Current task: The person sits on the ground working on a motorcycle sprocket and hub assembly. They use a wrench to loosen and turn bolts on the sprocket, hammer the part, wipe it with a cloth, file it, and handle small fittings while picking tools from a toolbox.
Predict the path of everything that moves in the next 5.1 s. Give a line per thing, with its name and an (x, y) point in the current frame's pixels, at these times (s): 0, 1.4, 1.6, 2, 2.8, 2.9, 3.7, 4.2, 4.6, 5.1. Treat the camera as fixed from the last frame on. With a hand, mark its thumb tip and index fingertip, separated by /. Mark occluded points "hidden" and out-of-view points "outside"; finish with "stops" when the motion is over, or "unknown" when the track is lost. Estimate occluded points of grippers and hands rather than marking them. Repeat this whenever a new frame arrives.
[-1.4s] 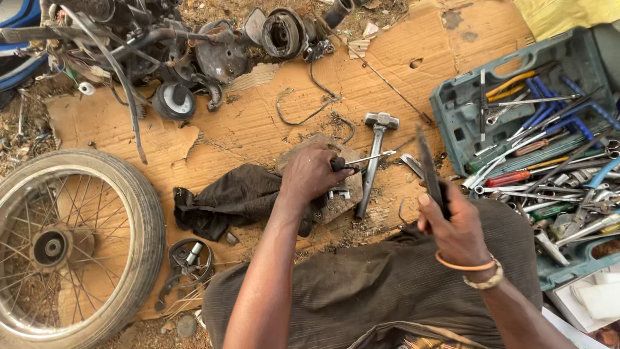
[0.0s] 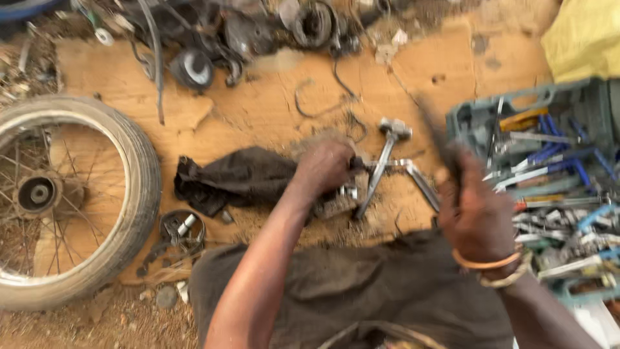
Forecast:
flat steel bar: (441, 141) (493, 190) (458, 156) (416, 178) (406, 177) stops
silver combination wrench: (383, 163) (378, 167) (379, 170) (374, 167) (358, 185) (356, 189) (367, 188) (363, 182) (361, 186) (359, 192)
rusty sprocket with hub: (341, 190) (341, 193) (339, 193) (340, 191) (332, 197) (332, 197) (336, 199) (345, 200) (343, 202) (343, 187)
left hand: (363, 169)/(348, 166) (357, 171)/(343, 169) (356, 176)/(342, 172) (354, 176)/(348, 169) (329, 209)/(336, 190) (327, 211)/(330, 203) (348, 217)/(333, 225) (357, 219)/(346, 225) (354, 210)/(355, 206) (358, 204)/(340, 201)
right hand: (450, 189)/(462, 160) (455, 192)/(454, 188) (441, 194)/(447, 197) (402, 199)/(408, 199) (382, 187)/(381, 171) (377, 178)/(370, 169) (386, 161)/(387, 154) (360, 156)/(359, 150) (291, 196)/(308, 192) (387, 209)/(378, 204)

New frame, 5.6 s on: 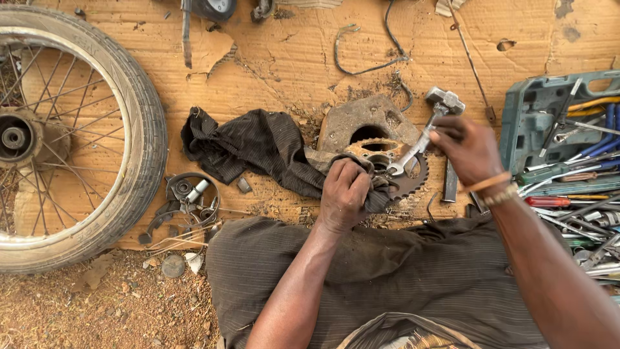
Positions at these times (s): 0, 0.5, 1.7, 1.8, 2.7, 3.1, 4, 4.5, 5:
silver combination wrench: (415, 150) hidden hidden hidden hidden (421, 166) (445, 167) (401, 216) (377, 207)
rusty sprocket with hub: (383, 169) hidden (370, 147) (379, 158) (381, 158) (382, 164) (389, 174) stops
dark striped rag: (260, 148) (253, 148) (252, 147) (254, 148) (256, 148) (259, 149) (277, 166) (282, 170) (293, 169)
left hand: (379, 182)/(365, 185) (390, 184)/(374, 165) (384, 181)/(376, 171) (379, 176)/(369, 175) (383, 182)/(366, 176) (385, 182)/(364, 178) (384, 222)/(371, 192) (359, 163)/(363, 148) (362, 167)/(357, 159)
right hand: (433, 134)/(434, 124) (327, 164)/(331, 160) (350, 185)/(349, 170) (392, 204)/(392, 195) (396, 186)/(396, 176) (444, 169)/(450, 154) (476, 158)/(483, 154) (390, 182)/(384, 174) (376, 168)/(371, 169)

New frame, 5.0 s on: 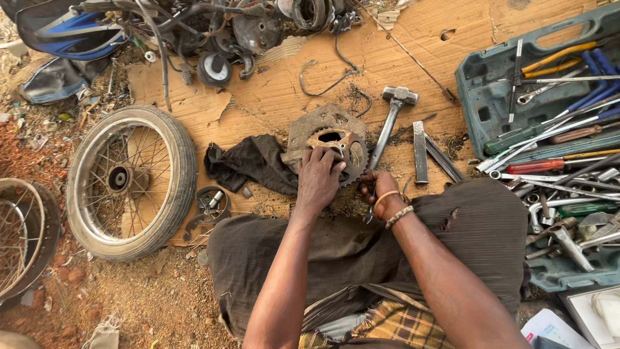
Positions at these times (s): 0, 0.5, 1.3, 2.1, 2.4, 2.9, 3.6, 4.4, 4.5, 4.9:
silver combination wrench: (371, 202) (366, 201) (370, 201) (370, 182) (371, 185) (410, 187) (400, 180) (385, 182) stops
left hand: (344, 166)/(340, 160) (345, 167)/(340, 161) (347, 169)/(345, 161) (292, 175)/(295, 174) (295, 206)/(302, 208) (286, 207)/(296, 213) (357, 164)/(351, 135) (348, 168)/(348, 157) (346, 164)/(349, 155) (345, 161)/(357, 158)
right hand: (364, 166)/(359, 167) (368, 162)/(362, 174) (375, 156)/(369, 173) (354, 184)/(359, 172) (361, 192)/(359, 179) (389, 191)/(387, 182) (387, 183)/(393, 174) (373, 183)/(378, 179) (373, 183)/(378, 178) (377, 186)/(383, 180)

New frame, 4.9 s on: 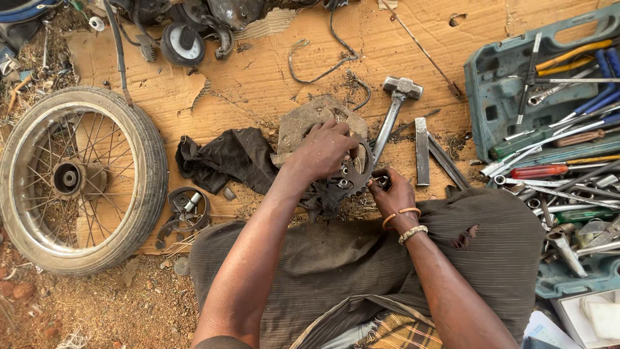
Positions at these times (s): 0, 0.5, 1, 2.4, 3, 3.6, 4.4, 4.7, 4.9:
flat steel bar: (421, 152) (421, 152) (421, 152) (421, 152) (426, 150) (360, 187) (349, 192) (440, 219) (361, 191)
silver combination wrench: (382, 181) (385, 180) (395, 167) hidden hidden hidden hidden hidden hidden
rusty sprocket with hub: (342, 163) (334, 157) (334, 157) (334, 151) (331, 149) (334, 153) stops
left hand: (339, 157)/(351, 155) (262, 148)/(264, 146) (277, 212)/(255, 171) (290, 158)/(294, 153) (307, 154)/(307, 156) (308, 158)/(304, 154) (306, 160)/(300, 154) (311, 160)/(306, 158) (310, 161)/(296, 154)
right hand: (369, 183)/(375, 176) (374, 182)/(379, 174) (390, 164)/(391, 156) (395, 147)/(383, 154) (408, 174)/(436, 160) (372, 210)/(380, 193) (360, 213)/(366, 214) (371, 219)/(376, 221) (364, 217)/(373, 226)

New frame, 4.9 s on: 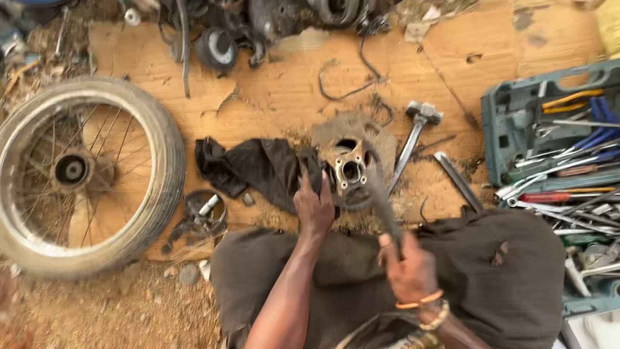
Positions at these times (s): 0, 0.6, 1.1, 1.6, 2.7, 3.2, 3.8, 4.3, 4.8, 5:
flat steel bar: (383, 206) (413, 219) (400, 210) (404, 215) (467, 219) (399, 210) (401, 197) (471, 211) (391, 196) (406, 192)
rusty sprocket with hub: (349, 172) (347, 163) (348, 154) (346, 164) (350, 169) (351, 170) (346, 172) stops
dark striped rag: (260, 170) (259, 169) (264, 178) (262, 173) (265, 175) (269, 176) (268, 175) (266, 175) (271, 177) (266, 176)
left hand: (326, 174)/(309, 167) (311, 158)/(314, 180) (294, 176)/(299, 172) (323, 162)/(316, 157) (333, 175)/(325, 178) (335, 182)/(330, 184) (330, 183)/(324, 188) (332, 186)/(327, 190) (330, 187)/(331, 190) (325, 184)/(326, 195)
right hand: (384, 232)/(390, 242) (406, 240)/(399, 244) (395, 232)/(388, 237) (399, 232)/(394, 241) (417, 230)/(415, 226) (370, 226)/(375, 231) (393, 231)/(385, 233) (415, 236)/(407, 239) (385, 224)/(377, 229) (390, 231)/(387, 236)

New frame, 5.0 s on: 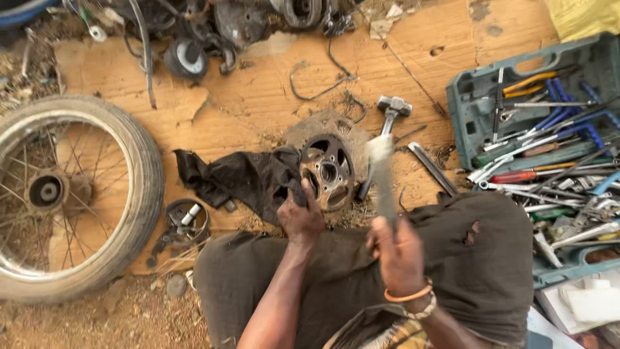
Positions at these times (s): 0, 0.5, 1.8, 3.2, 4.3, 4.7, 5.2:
flat steel bar: (384, 182) (439, 193) (402, 191) (347, 195) (407, 174) (336, 199) (376, 182)
rusty sprocket with hub: (326, 172) (330, 171) (316, 164) (320, 165) (305, 169) (304, 169) (273, 160)
dark striped rag: (247, 180) (252, 181) (244, 185) (248, 182) (240, 181) (242, 180) (223, 175)
left hand: (306, 182)/(309, 193) (313, 184)/(315, 196) (268, 186)/(282, 188) (305, 163)/(305, 182) (289, 173)/(287, 194) (291, 171)/(285, 187) (248, 145)/(254, 165)
right hand: (372, 222)/(370, 228) (385, 219)/(382, 224) (390, 214)/(386, 223) (336, 233)/(336, 236) (388, 212)/(381, 214) (334, 231)/(339, 236) (368, 205)/(367, 216)

